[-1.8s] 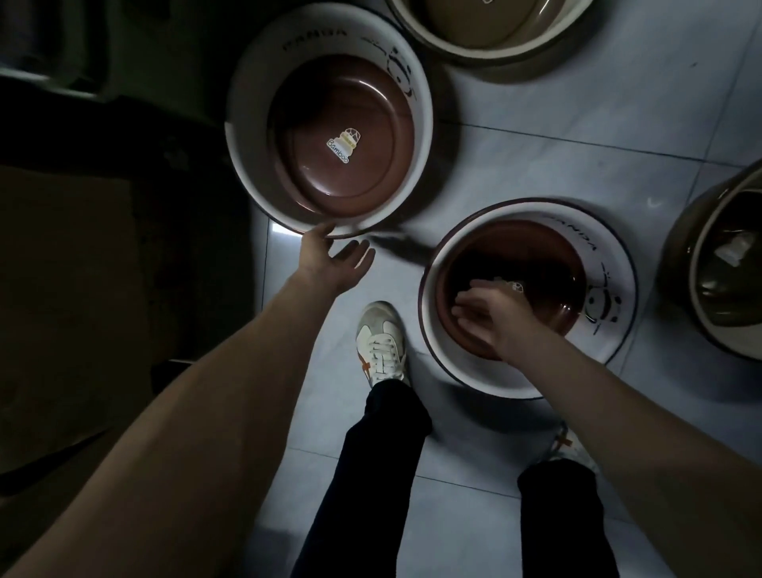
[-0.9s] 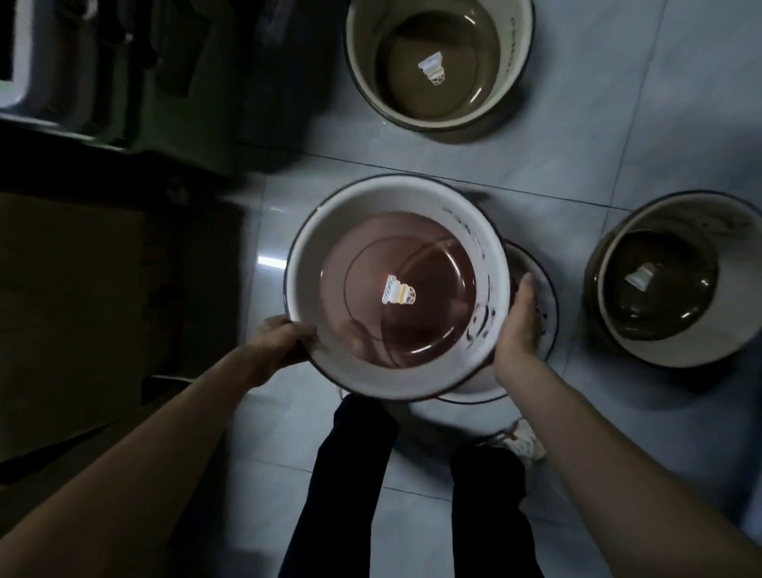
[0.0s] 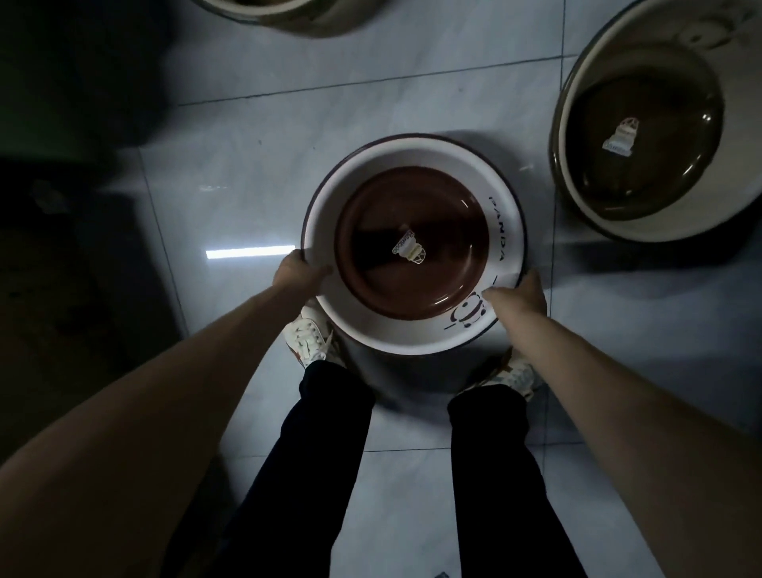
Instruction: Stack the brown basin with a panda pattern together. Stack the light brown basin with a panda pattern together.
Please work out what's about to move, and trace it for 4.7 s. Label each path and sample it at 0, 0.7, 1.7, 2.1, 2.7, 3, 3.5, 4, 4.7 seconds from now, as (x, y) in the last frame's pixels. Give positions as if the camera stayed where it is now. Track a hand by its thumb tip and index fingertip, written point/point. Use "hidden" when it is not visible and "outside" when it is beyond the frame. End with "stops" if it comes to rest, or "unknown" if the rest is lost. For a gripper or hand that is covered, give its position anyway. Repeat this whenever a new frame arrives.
brown panda basin: (413, 245) (409, 266) outside outside outside outside outside outside hidden
stack of brown panda basins: (413, 245) (406, 284) outside outside outside outside outside outside hidden
left hand: (328, 269)/(317, 263) (251, 355)/(244, 345) outside outside outside outside outside unknown
right hand: (488, 295)/(512, 277) (562, 348)/(559, 292) outside outside outside outside outside unknown

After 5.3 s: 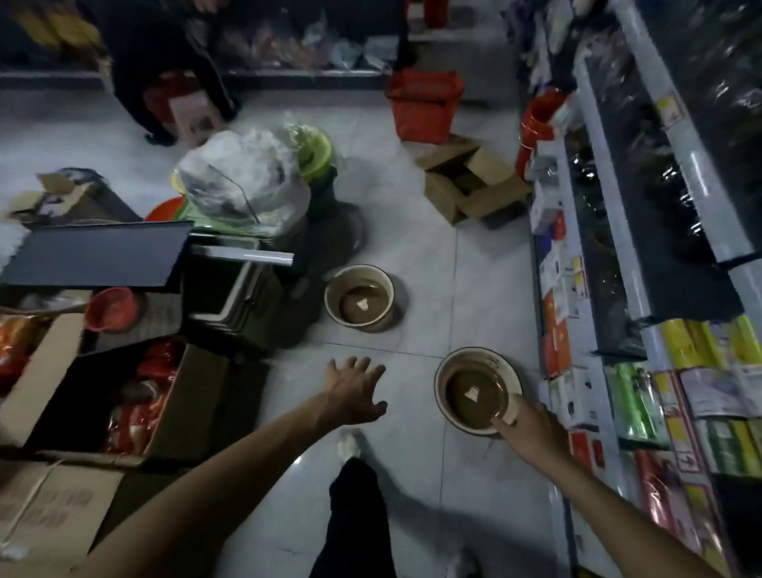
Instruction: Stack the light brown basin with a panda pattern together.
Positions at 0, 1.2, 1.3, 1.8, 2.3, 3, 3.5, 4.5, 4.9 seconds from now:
light brown panda basin: (477, 391) (477, 391) (477, 391) (477, 383) (443, 362) (361, 293) (356, 288) (325, 290) (258, 311)
stack of light brown panda basins: (361, 298) (361, 298) (361, 298) (361, 298) (361, 298) (361, 298) (361, 298) (332, 294) (270, 311)
left hand: (388, 403)/(383, 362) (445, 373)/(436, 365) (441, 379)/(434, 369) (444, 379)/(439, 376) (402, 361)/(400, 361) (328, 304)/(323, 302) (345, 317)/(340, 328) (319, 312)/(325, 323) (255, 332)/(271, 348)
right hand: (493, 421)/(507, 408) (518, 394)/(521, 402) (512, 398)/(513, 409) (498, 396)/(522, 407) (481, 375)/(482, 367) (391, 286)/(392, 283) (387, 294)/(396, 287) (346, 285)/(350, 285) (290, 293)/(293, 296)

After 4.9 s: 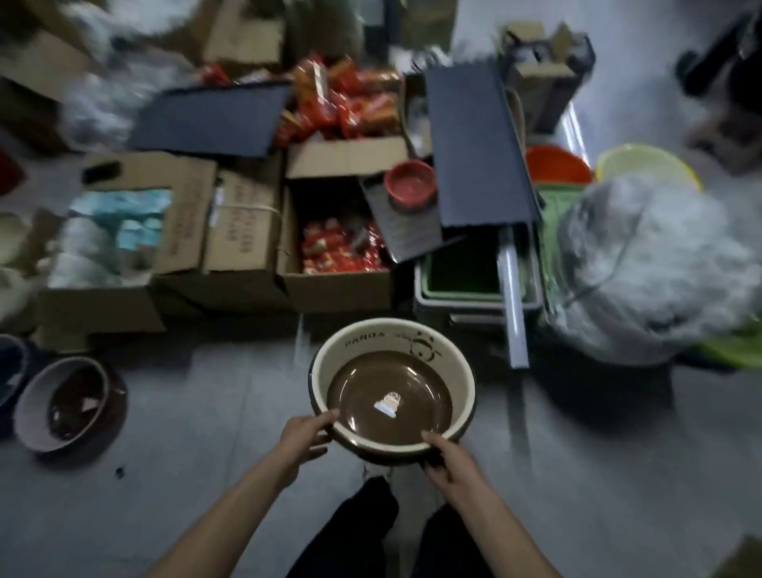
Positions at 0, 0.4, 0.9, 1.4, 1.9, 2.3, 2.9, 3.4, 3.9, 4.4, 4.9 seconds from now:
light brown panda basin: (392, 387) (224, 410) (29, 509) outside outside outside outside outside outside (37, 405) (47, 407)
stack of light brown panda basins: (392, 408) (220, 458) outside outside outside outside hidden hidden hidden hidden hidden
left hand: (342, 417)/(336, 430) (178, 532)/(194, 526) outside outside outside outside outside outside outside outside outside
right hand: (417, 441)/(422, 434) (305, 448)/(312, 424) (130, 504)/(150, 478) outside outside outside outside outside outside (12, 449)/(23, 442) (42, 429)/(58, 428)

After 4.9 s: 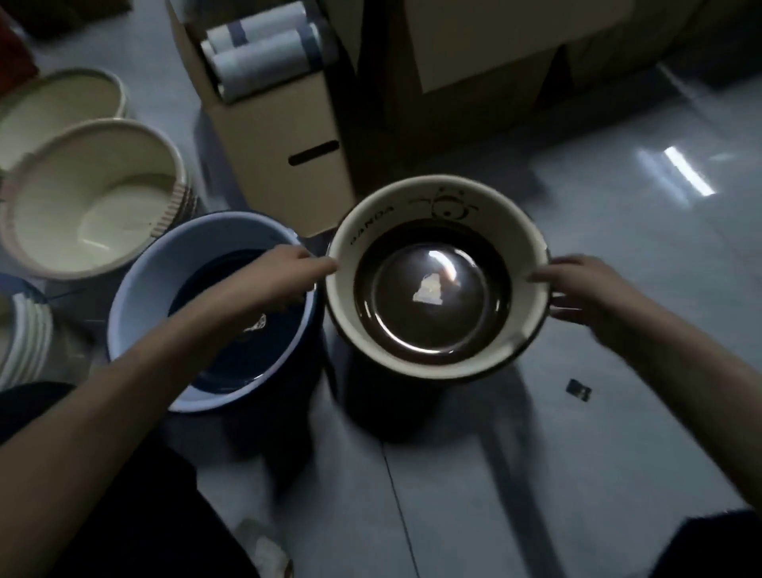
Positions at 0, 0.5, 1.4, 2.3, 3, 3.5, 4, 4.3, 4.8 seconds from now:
brown panda basin: hidden hidden hidden hidden (436, 369) (401, 318) (240, 323) hidden hidden
light brown panda basin: (437, 277) (435, 282) (434, 289) (438, 299) (441, 294) (387, 231) (157, 250) (173, 333) (181, 333)
stack of light brown panda basins: hidden hidden hidden hidden (441, 345) (396, 295) (198, 325) (215, 395) (225, 402)
blue panda basin stack: (212, 310) (212, 310) (212, 310) (212, 310) (212, 310) (212, 310) (212, 310) (212, 310) (257, 391)
left hand: (340, 261)/(327, 284) (406, 277)/(399, 281) (369, 318)/(369, 300) (374, 356)/(379, 368) (363, 313)/(351, 319) (272, 255)/(277, 265) (29, 312)/(80, 336) outside/(38, 405) (70, 357)/(74, 395)
right hand: (522, 284)/(534, 281) (509, 308)/(534, 265) (520, 310)/(551, 264) (510, 327)/(530, 291) (521, 319)/(521, 321) (489, 251)/(499, 238) (268, 244)/(274, 242) (247, 295)/(261, 292) (268, 341)/(287, 319)

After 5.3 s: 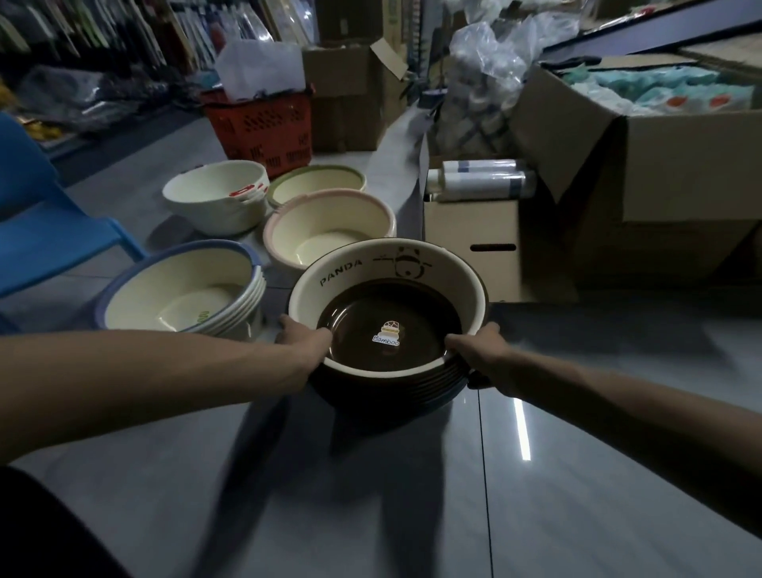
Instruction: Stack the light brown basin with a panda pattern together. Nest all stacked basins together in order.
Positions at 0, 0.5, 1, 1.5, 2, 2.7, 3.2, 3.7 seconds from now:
light brown panda basin: (387, 312) (448, 322) (487, 311) (492, 295) (504, 298) (511, 285) stops
stack of light brown panda basins: (387, 386) (448, 403) (483, 385) (491, 365) (503, 367) (486, 363) hidden hidden
blue panda basin stack: (387, 408) (448, 423) (483, 404) (491, 384) (502, 390) (489, 388) hidden hidden
left hand: (320, 342)/(284, 316) (385, 348)/(362, 316) (445, 341)/(403, 315) (457, 326)/(402, 294) (485, 346)/(412, 313) (412, 357)/(403, 340) (214, 317)/(217, 315) (170, 362)/(173, 331)
right hand: (446, 348)/(475, 335) (508, 369)/(538, 365) (546, 368)/(578, 342) (553, 347)/(573, 321) (585, 336)/(589, 313) (516, 330)/(522, 272) (338, 306)/(338, 262) (279, 326)/(285, 307)

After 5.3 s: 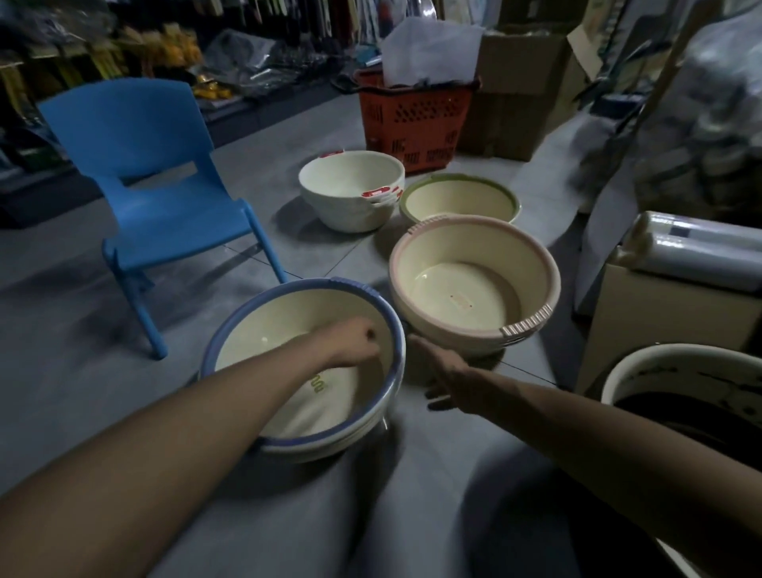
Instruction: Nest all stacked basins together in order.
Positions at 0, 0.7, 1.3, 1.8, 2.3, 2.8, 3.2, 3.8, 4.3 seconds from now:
blue-rimmed cream basin stack: (305, 364) (307, 355) (371, 225) (485, 270) (489, 276) (489, 275) (488, 277) (471, 299) (467, 305)
pink-rimmed cream basin stack: (474, 282) (474, 282) (474, 282) (474, 282) (474, 282) (489, 352) (488, 352) (457, 379) (461, 381)
left hand: (378, 347)/(373, 349) (217, 389)/(193, 400) (263, 205)/(251, 225) (380, 288)/(374, 297) (448, 319)/(417, 325) (477, 295)/(444, 319) (470, 313)/(454, 330) (406, 323)/(386, 325) (396, 298)/(382, 257)
right hand: (412, 335)/(427, 357) (366, 364)/(370, 366) (432, 261)/(434, 264) (465, 326)/(486, 348) (490, 318)/(511, 343) (518, 307)/(540, 333) (511, 318)/(542, 329) (510, 338)/(572, 314) (534, 307)/(563, 263)

